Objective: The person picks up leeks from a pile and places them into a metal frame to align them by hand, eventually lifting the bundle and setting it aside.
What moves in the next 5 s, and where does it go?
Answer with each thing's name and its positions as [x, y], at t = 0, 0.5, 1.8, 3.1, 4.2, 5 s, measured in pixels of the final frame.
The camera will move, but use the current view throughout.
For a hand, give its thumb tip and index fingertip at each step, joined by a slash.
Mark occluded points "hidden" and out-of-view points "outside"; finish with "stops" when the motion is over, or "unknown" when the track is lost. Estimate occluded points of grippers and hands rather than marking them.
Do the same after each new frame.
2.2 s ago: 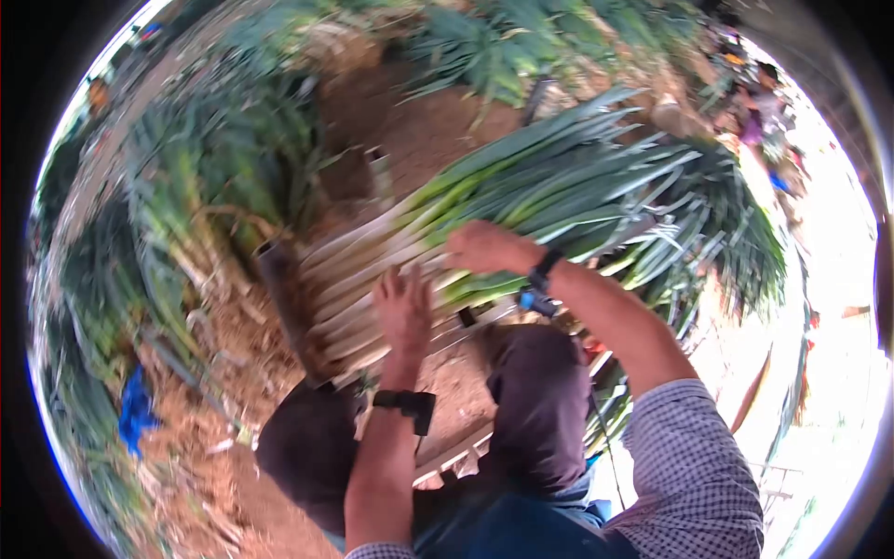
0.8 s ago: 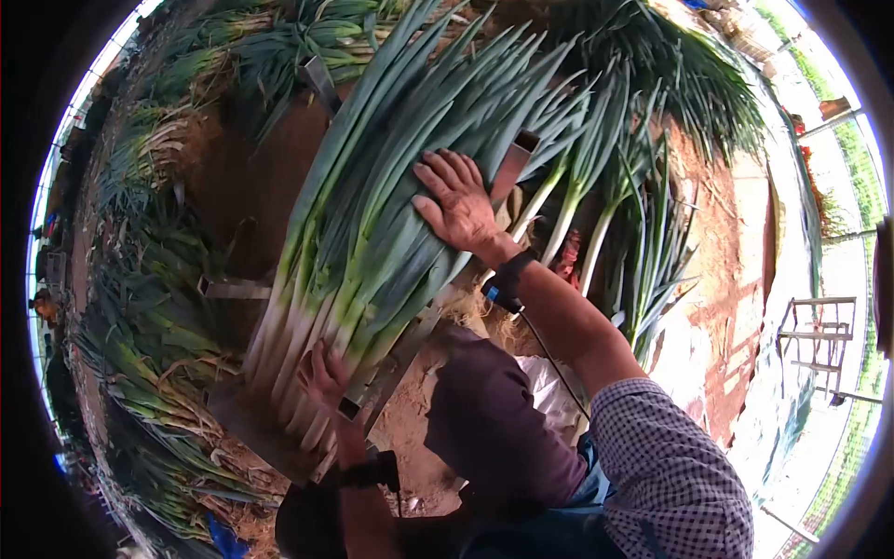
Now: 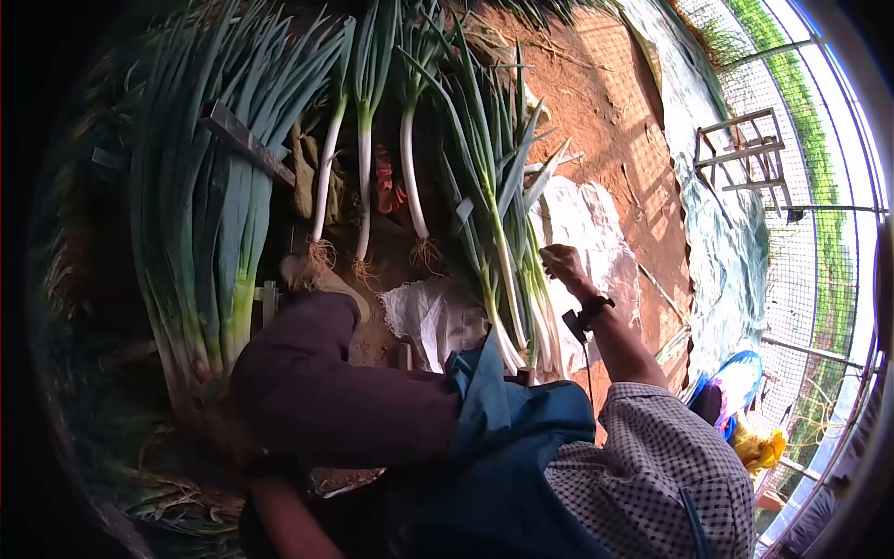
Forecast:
small bunch of leeks: [496, 226] [506, 269] outside hidden hidden [134, 298]
single leek with white stalk: hidden hidden hidden outside [286, 55] [225, 134]
left hand: [207, 377]/[213, 361] [205, 380]/[221, 360] [208, 369]/[193, 367] [206, 369]/[193, 364] [206, 372]/[193, 369] [208, 375]/[192, 373]
right hand: [539, 249]/[539, 256] [503, 296]/[512, 297] outside unknown

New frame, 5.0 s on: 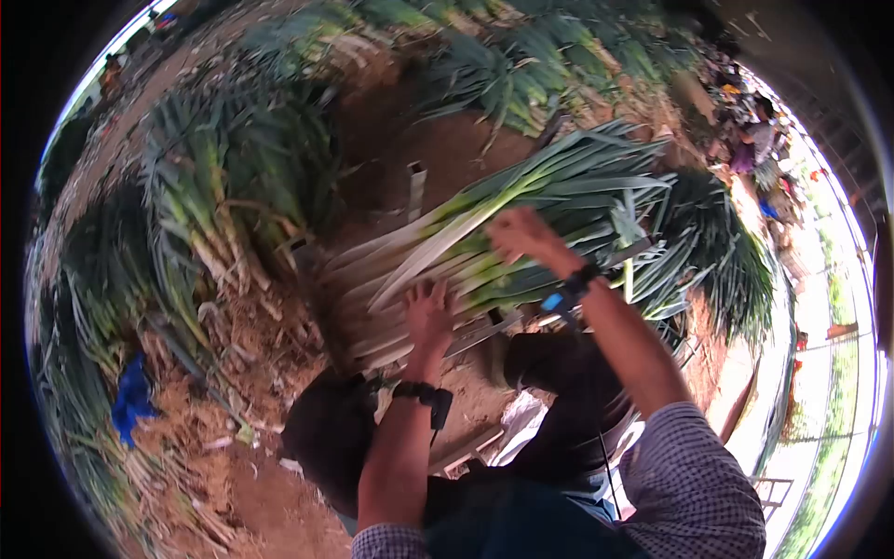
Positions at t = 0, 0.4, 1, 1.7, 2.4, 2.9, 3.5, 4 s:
small bunch of leeks: [496, 205] [475, 220] [467, 232] [466, 184] [455, 241] [454, 242] hidden hidden
left hand: [452, 298]/[444, 280] [455, 295]/[444, 278] [451, 294]/[442, 278] [446, 286]/[436, 272] [432, 276]/[420, 259] [423, 275]/[414, 264] [349, 322]/[343, 301] [354, 339]/[353, 333]
right hand: [489, 235]/[491, 234] [486, 229]/[485, 221] [480, 257]/[475, 258] [459, 201]/[458, 186] [442, 263]/[448, 261] [485, 257]/[479, 229] [492, 257]/[494, 237] [485, 252]/[482, 227]

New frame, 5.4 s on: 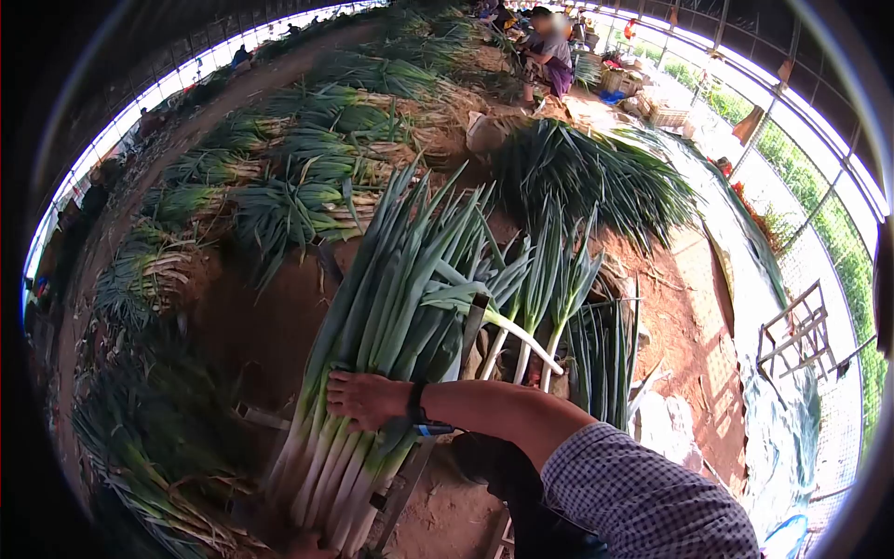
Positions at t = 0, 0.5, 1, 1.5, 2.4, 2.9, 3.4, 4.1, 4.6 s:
left hand: [334, 548]/[320, 529] [340, 554]/[321, 537] [340, 550]/[322, 541] [334, 548]/[314, 540] [327, 504]/[319, 488] [360, 464]/[323, 444] [362, 476]/[331, 456] [354, 472]/[332, 455] [338, 461]/[329, 450]
right hand: [351, 430]/[334, 406] [346, 431]/[328, 409] [349, 432]/[331, 411] [351, 434]/[333, 415] [353, 435]/[339, 412] [355, 437]/[337, 414] [348, 398]/[349, 379] [579, 293]/[581, 304] [504, 331]/[498, 318]

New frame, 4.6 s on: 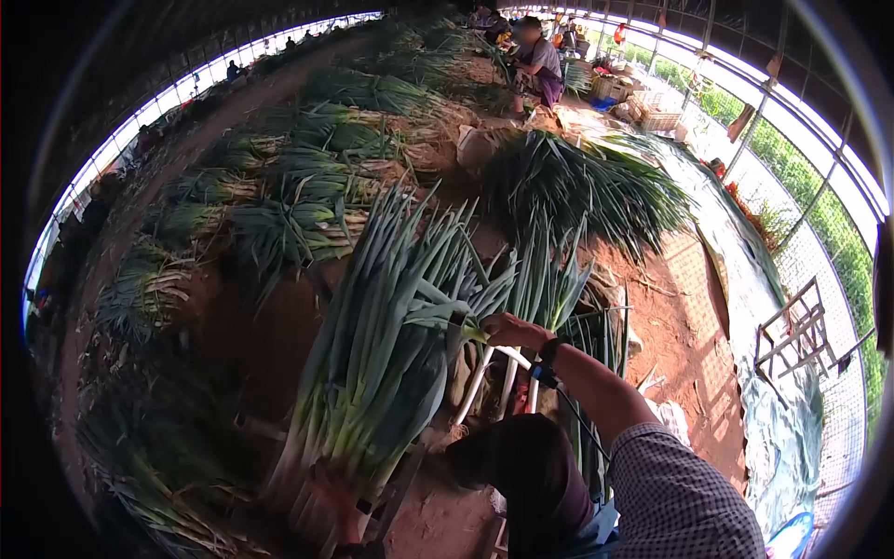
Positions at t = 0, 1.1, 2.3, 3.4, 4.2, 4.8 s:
single leek with white stalk: [478, 334] [675, 257] [600, 312] [644, 240] [324, 389] [317, 434]
left hand: [330, 470]/[322, 459] [336, 472]/[324, 460] [345, 477]/[326, 464] [364, 478]/[323, 464] [324, 470]/[314, 463] [325, 470]/[315, 466]
right hand: [486, 345]/[482, 332] [676, 276]/[676, 263] [589, 316]/[590, 317] [633, 234]/[635, 220] [320, 405]/[313, 393] [312, 445]/[305, 438]

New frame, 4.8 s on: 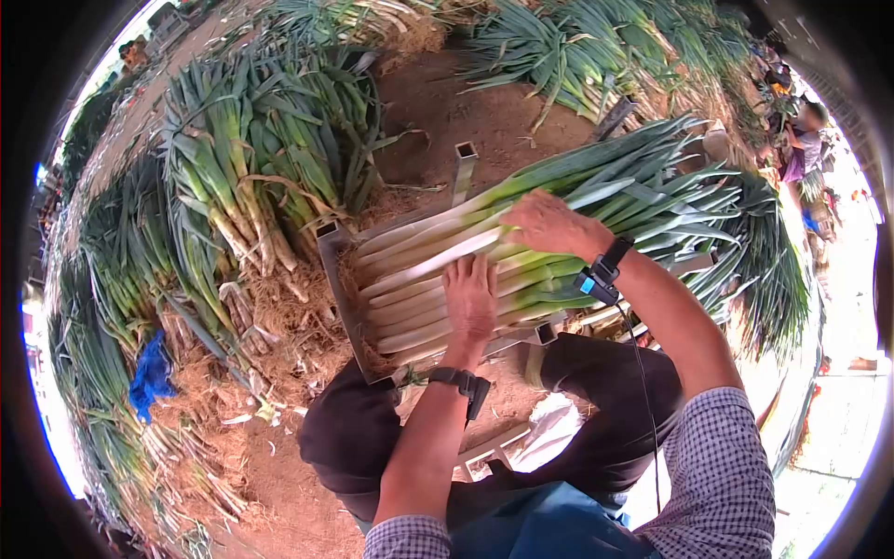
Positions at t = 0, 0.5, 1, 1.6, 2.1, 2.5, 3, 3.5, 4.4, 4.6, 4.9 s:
single leek with white stalk: [510, 229] [521, 237] [520, 235] [527, 233] [527, 233] [527, 233] hidden hidden hidden hidden hidden
left hand: [496, 268]/[487, 255] [490, 271]/[482, 261] [482, 252]/[480, 249] [479, 248]/[475, 244] [479, 253]/[477, 249] [484, 255]/[480, 243] [499, 256]/[491, 254] [511, 262]/[492, 254] [506, 259]/[490, 243] [505, 243]/[494, 230] [491, 246]/[488, 239]
right hand: [511, 235]/[505, 223] [531, 237]/[529, 227] [531, 238]/[533, 233] [556, 220]/[558, 214] [555, 244]/[556, 201] [557, 247]/[553, 198] [554, 253]/[553, 201] [555, 252]/[551, 199] [551, 254]/[550, 213] stops

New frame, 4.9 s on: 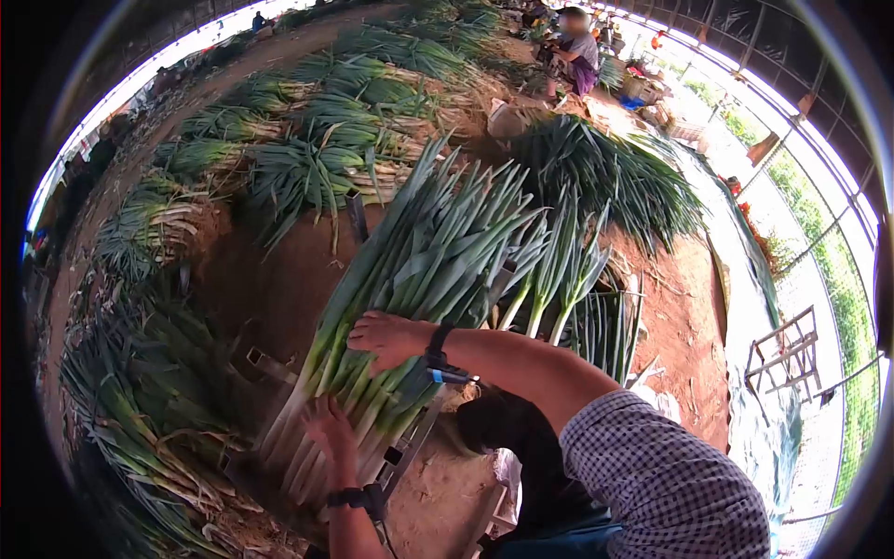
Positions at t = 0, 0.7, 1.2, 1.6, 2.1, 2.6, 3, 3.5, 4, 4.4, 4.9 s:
slender leek: hidden hidden [625, 444] [625, 444] [625, 444] [622, 456] [615, 459] [624, 449] [652, 444] [673, 453] [659, 454]
left hand: [333, 400]/[328, 395] [340, 406]/[328, 396] [325, 396]/[315, 392] [318, 397]/[308, 392] [316, 403]/[306, 401] [335, 402]/[327, 400] [332, 402]/[321, 397] [326, 404]/[316, 399] [328, 403]/[320, 400] [334, 406]/[329, 400] [335, 405]/[330, 400]
right hand: [375, 376]/[352, 346] [447, 323]/[434, 287] [645, 420]/[644, 424] [629, 454]/[627, 458] [593, 478]/[599, 475] [608, 479]/[612, 480] [601, 474]/[600, 473] [605, 472]/[611, 472] [643, 472]/[648, 460] [675, 473]/[669, 457] [664, 455]/[652, 454]

